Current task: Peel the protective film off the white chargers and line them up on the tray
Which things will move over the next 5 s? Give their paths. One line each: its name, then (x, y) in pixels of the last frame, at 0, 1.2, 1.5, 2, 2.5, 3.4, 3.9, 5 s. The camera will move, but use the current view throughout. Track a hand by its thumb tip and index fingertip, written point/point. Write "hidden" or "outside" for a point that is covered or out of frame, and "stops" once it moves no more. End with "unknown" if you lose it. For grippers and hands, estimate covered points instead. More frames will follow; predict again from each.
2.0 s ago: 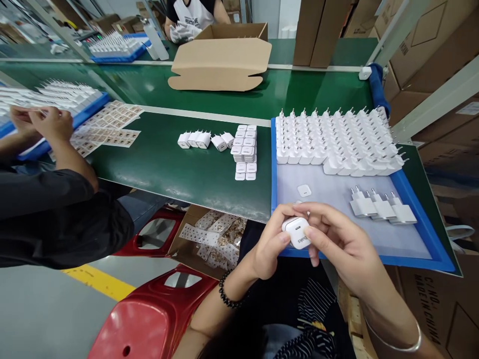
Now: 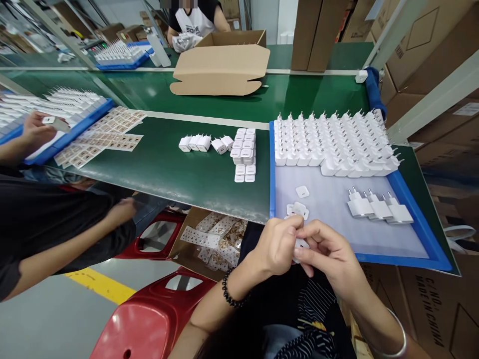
white charger: (299, 248) (319, 162) (316, 167) stops
white charger: (361, 205) (361, 205) (359, 203) (324, 227) (272, 222) (296, 235) (293, 234) (296, 242)
white charger face plate: hidden hidden hidden hidden (298, 211) (337, 219) (317, 237) (309, 247)
left hand: (302, 228)/(294, 245) (318, 169)/(315, 171) (320, 175)/(318, 177) (322, 243)/(332, 212) (284, 231)/(269, 223) (298, 246)/(304, 230) (300, 249)/(307, 227) (310, 262)/(310, 237)
right hand: (292, 248)/(298, 245) (370, 221)/(362, 218) (354, 210)/(364, 203) (324, 230)/(321, 216) (297, 217)/(294, 215) (323, 225)/(326, 224) (322, 236)/(302, 227) (307, 243)/(306, 233)

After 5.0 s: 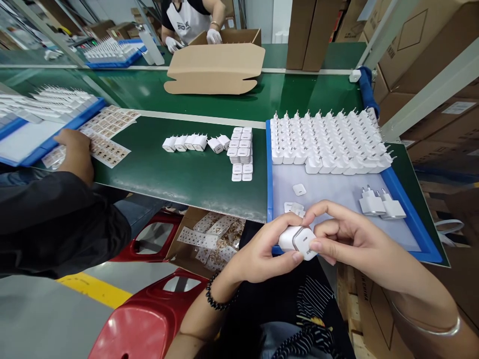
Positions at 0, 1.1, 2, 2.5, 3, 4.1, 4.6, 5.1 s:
white charger: (294, 238) (290, 226) (291, 229) (299, 246) (299, 254) (310, 256) (300, 172) (301, 163)
white charger face plate: (306, 243) (296, 228) (296, 232) (304, 251) (302, 261) (310, 259) hidden hidden
left hand: (308, 257)/(308, 233) (292, 229)/(300, 225) (290, 240)/(298, 225) (324, 281)/(312, 246) (313, 251)/(309, 261) (310, 229)/(304, 254) (298, 181)/(296, 174) (305, 172)/(296, 162)
right hand: (305, 239)/(304, 229) (292, 227)/(312, 220) (307, 239)/(292, 216) (310, 261)/(301, 233) (306, 258)/(309, 257) (306, 246)/(296, 250) (356, 209)/(349, 202) (347, 209)/(336, 207)

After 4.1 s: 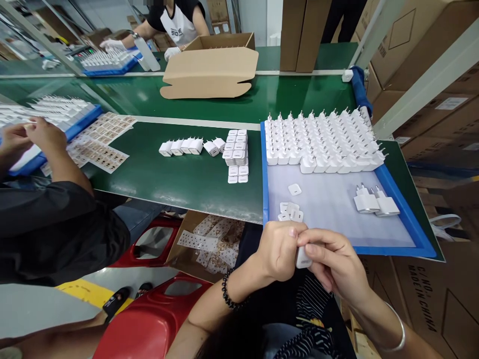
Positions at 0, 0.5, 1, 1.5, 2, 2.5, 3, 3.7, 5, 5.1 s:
white charger: (302, 255) (295, 172) (296, 163) stops
white charger: (367, 202) (367, 202) (367, 202) (362, 199) (284, 222) (277, 230) (288, 237) (299, 244) (291, 248) (291, 249)
white charger face plate: (295, 189) (295, 189) (295, 189) (295, 189) (295, 189) (296, 187) (308, 241) (312, 244) (303, 250) (303, 251)
left hand: (301, 229)/(298, 253) (293, 181)/(291, 174) (300, 172)/(291, 162) (303, 186)/(299, 186) (295, 233)/(297, 203) (288, 243)/(282, 218) (303, 261)/(295, 226) (314, 266)/(309, 234) (305, 275)/(301, 245) (305, 276)/(302, 247)
right hand: (299, 245)/(290, 249) (350, 207)/(344, 200) (341, 207)/(331, 205) (355, 205)/(363, 199) (302, 223)/(289, 204) (293, 189)/(297, 193) (314, 239)/(303, 229) (315, 240)/(305, 233) (299, 250)/(318, 239) (299, 253)/(318, 239)

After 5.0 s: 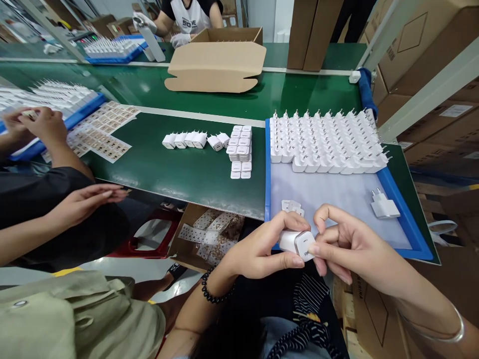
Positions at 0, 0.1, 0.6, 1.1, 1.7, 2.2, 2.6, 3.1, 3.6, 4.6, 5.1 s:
white charger: (294, 242) (294, 243) (297, 241) (295, 231) (295, 229) (297, 228) (300, 232) (301, 238) (302, 240) (302, 243) (302, 248)
white charger face plate: (305, 245) (305, 246) (307, 244) (304, 234) (305, 232) (304, 230) (303, 234) (302, 243) (304, 245) (305, 249) (305, 254)
left hand: (307, 269)/(304, 240) (307, 270)/(304, 242) (306, 266)/(313, 240) (298, 240)/(308, 229) (298, 235)/(303, 224) (299, 232)/(305, 221) (302, 221)/(306, 221) (299, 205)/(308, 234) (304, 202)/(309, 237) (323, 229)/(306, 242) (346, 282)/(316, 257)
right hand: (302, 245)/(319, 235) (302, 248)/(320, 236) (303, 250)/(321, 233) (302, 239)/(322, 227) (302, 238)/(323, 226) (302, 237)/(321, 227) (299, 234)/(319, 231) (304, 240)/(328, 249) (310, 264)/(324, 258) (316, 255)/(329, 261) (324, 266)/(344, 279)

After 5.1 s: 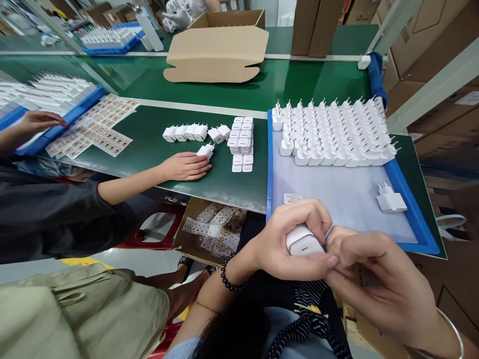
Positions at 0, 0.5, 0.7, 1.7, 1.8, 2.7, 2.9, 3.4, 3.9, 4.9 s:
white charger: (303, 241) (299, 241) (300, 241) (302, 234) (304, 234) (307, 234) (311, 242) (308, 236) (309, 234) (312, 209)
white charger face plate: (307, 247) (301, 246) (303, 244) (304, 236) (306, 236) (309, 237) (313, 244) (311, 239) (313, 236) hidden
left hand: (349, 276)/(318, 250) (282, 191)/(307, 240) (291, 193)/(306, 239) (302, 190)/(301, 231) (309, 193)/(306, 234) (300, 194)/(305, 233) (311, 204)/(307, 236) (302, 177)/(312, 230) (303, 179)/(312, 229) (311, 222)/(309, 199)
right hand: (326, 259)/(346, 272) (305, 254)/(304, 225) (305, 255)/(304, 232) (306, 232)/(301, 226) (307, 229)/(305, 229) (300, 234)/(314, 237) (303, 226)/(325, 244) (321, 233)/(312, 227) (310, 245)/(309, 224) (318, 217)/(310, 207)

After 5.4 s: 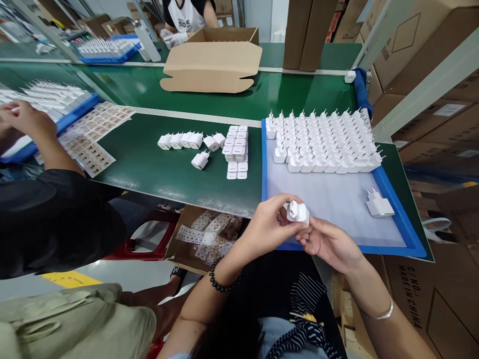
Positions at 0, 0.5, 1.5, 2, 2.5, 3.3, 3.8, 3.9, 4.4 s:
white charger: (298, 212) (285, 163) stops
white charger: (379, 206) (379, 206) (379, 206) (369, 202) (278, 208) (280, 210) (285, 210) (286, 210) (292, 229)
white charger face plate: hidden (294, 213) (294, 213) (294, 213) (294, 213) (315, 211) (315, 213) (315, 211) (318, 233)
left hand: (309, 223)/(303, 207) (283, 170)/(286, 157) (279, 176)/(278, 152) (287, 223)/(290, 208) (292, 214)/(284, 199) (296, 218)/(283, 206) (288, 219)/(288, 202) (285, 219)/(289, 200) (300, 249)/(305, 218)
right hand: (306, 217)/(296, 229) (316, 210)/(308, 207) (336, 206)/(330, 205) (360, 207)/(367, 204) (299, 211)/(298, 205) (313, 213)/(307, 210) (309, 205)/(308, 213) (312, 205)/(309, 213) (314, 222)/(311, 225)

